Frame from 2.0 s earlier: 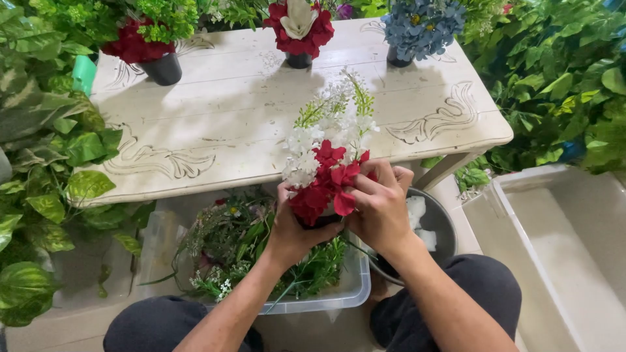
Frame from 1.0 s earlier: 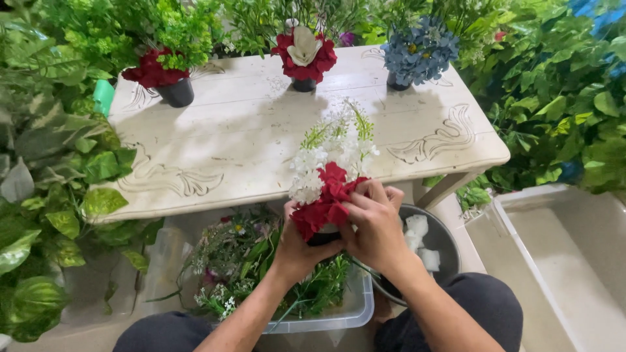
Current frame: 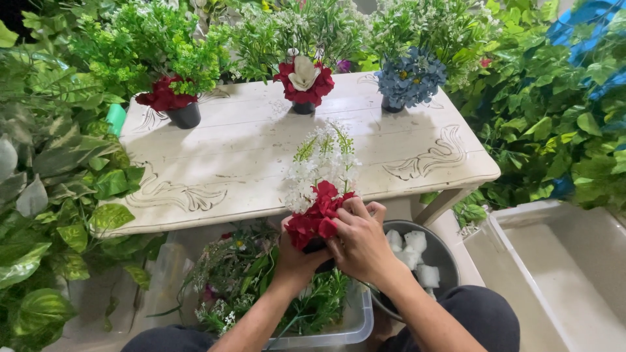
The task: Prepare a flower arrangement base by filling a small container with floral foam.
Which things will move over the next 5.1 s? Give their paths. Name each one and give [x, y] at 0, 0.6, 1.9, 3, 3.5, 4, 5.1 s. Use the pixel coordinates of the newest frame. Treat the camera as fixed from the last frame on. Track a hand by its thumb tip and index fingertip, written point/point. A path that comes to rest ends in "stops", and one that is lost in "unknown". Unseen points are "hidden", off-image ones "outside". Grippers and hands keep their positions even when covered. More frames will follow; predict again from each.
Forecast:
small black pot with red and white flowers: [319, 202] [317, 201] [307, 193] [300, 188] [310, 193] [306, 189] [316, 196]
left hand: [337, 244]/[327, 225] [337, 242]/[305, 214] [325, 244]/[296, 209] [324, 244]/[296, 205] [331, 247]/[292, 204] [338, 232]/[299, 192] [338, 247]/[281, 204]
right hand: [329, 236]/[329, 233] [322, 233]/[330, 235] [312, 234]/[323, 239] [337, 226]/[332, 227] [324, 240]/[312, 236] [322, 238]/[329, 207] [326, 229]/[322, 224]

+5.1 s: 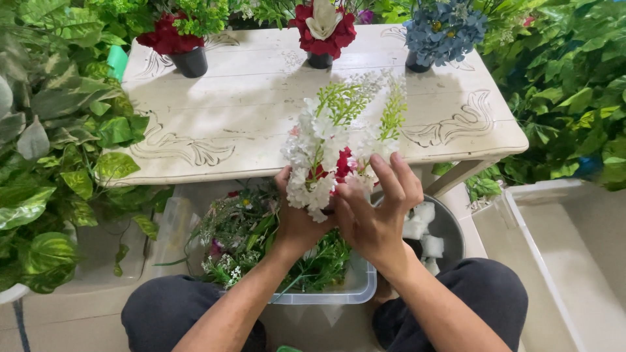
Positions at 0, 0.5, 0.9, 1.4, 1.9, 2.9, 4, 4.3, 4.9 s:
small black pot with red and white flowers: [331, 156] [322, 160] [326, 159] [327, 157] [330, 157] [314, 147] [315, 148] stops
left hand: [349, 212]/[292, 163] [341, 204]/[289, 165] [335, 201]/[286, 164] [335, 204]/[289, 167] [342, 202]/[295, 164] [350, 199]/[305, 161] [359, 199]/[321, 172] [358, 196]/[289, 166] [336, 210]/[326, 174]
right hand: [340, 192]/[337, 186] [327, 214]/[326, 209] [339, 202]/[333, 188] [335, 198]/[336, 180] [332, 194]/[332, 174] [354, 177]/[364, 162] [345, 187]/[347, 188] [337, 193]/[336, 191] [345, 195]/[337, 189]

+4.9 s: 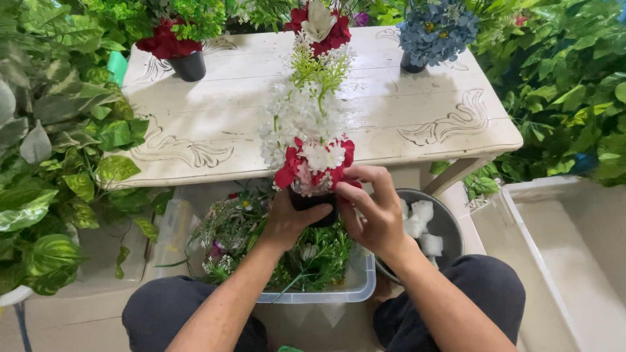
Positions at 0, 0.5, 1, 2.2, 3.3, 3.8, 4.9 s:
small black pot with red and white flowers: [311, 153] [316, 156] [325, 160] [315, 161] [315, 156] [322, 156] [321, 154]
left hand: [334, 208]/[324, 173] [327, 199]/[315, 162] [342, 214]/[324, 172] [328, 198]/[319, 176] [321, 200]/[314, 168] [333, 202]/[321, 184] [322, 202]/[320, 185]
right hand: [342, 193]/[334, 188] [358, 187]/[357, 164] [339, 192]/[331, 188] [335, 211]/[325, 210] [355, 193]/[357, 179] [339, 199]/[337, 200] [338, 219]/[353, 175]

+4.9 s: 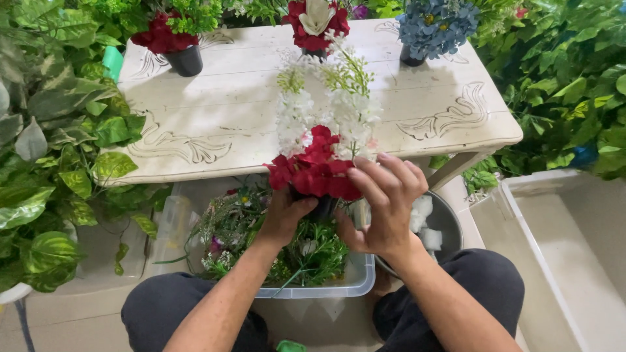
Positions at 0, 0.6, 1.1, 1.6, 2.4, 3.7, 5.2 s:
small black pot with red and white flowers: [319, 149] [315, 150] [335, 157] [317, 153] [328, 156] [316, 153] [317, 165]
left hand: [320, 197]/[319, 180] [316, 200]/[319, 190] [313, 199]/[316, 200] [308, 198]/[313, 194] [308, 199]/[314, 197] [300, 192]/[312, 190] [294, 192]/[304, 172]
right hand: [336, 214]/[350, 170] [347, 184]/[342, 172] [360, 175]/[365, 181] [348, 187]/[347, 187] [346, 191]/[352, 177] [338, 195]/[340, 183] [339, 191]/[337, 177]

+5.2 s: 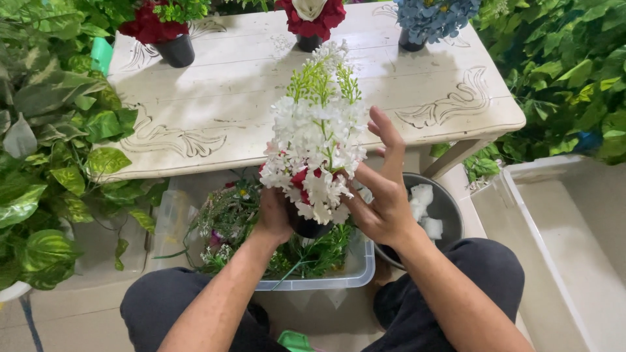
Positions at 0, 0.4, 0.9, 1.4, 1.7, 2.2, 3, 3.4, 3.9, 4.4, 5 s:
small black pot with red and white flowers: [313, 156] [299, 151] [317, 142] [322, 144] [317, 142] [319, 149] [338, 174] [340, 175] [341, 177] [303, 139] [299, 131]
left hand: [290, 184]/[300, 163] [291, 184]/[295, 160] [295, 186]/[293, 161] [314, 181]/[296, 144] [335, 184]/[310, 151] [335, 187]/[313, 164] [357, 208]/[325, 180] [361, 206]/[328, 179] [360, 212]/[326, 176] [325, 184]/[306, 153] [322, 185]/[277, 151]
right hand: [334, 183]/[332, 169] [338, 179]/[346, 177] [336, 186]/[329, 173] [351, 166]/[353, 163] [371, 164]/[357, 140] [361, 122]/[383, 62] [358, 116]/[366, 88] [363, 104]/[373, 84] [358, 116]/[362, 84] [318, 180]/[316, 149] [331, 170]/[331, 148]

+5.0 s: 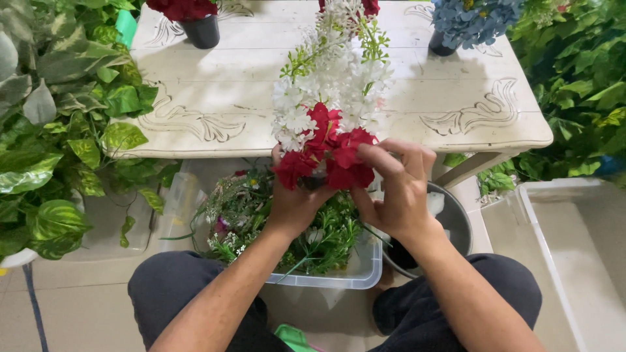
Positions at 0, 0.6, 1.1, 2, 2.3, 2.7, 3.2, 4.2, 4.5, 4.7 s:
small black pot with red and white flowers: [325, 127] [336, 137] [336, 134] [334, 130] [332, 128] [330, 121] [336, 123] [334, 118] [335, 104] [340, 87]
left hand: [343, 185]/[299, 145] [346, 194]/[309, 147] [340, 189]/[297, 146] [327, 180]/[294, 140] [325, 177]/[293, 137] [334, 176]/[293, 133] [350, 182]/[307, 141] [354, 178]/[311, 135] [359, 164]/[316, 121] [362, 154]/[323, 107]
right hand: [356, 172]/[363, 148] [332, 181]/[346, 165] [324, 181]/[335, 170] [324, 181]/[333, 170] [323, 179]/[329, 170] [341, 170]/[334, 149] [353, 167]/[346, 156] [340, 178]/[332, 161] [336, 179]/[331, 163] [345, 167]/[342, 135]

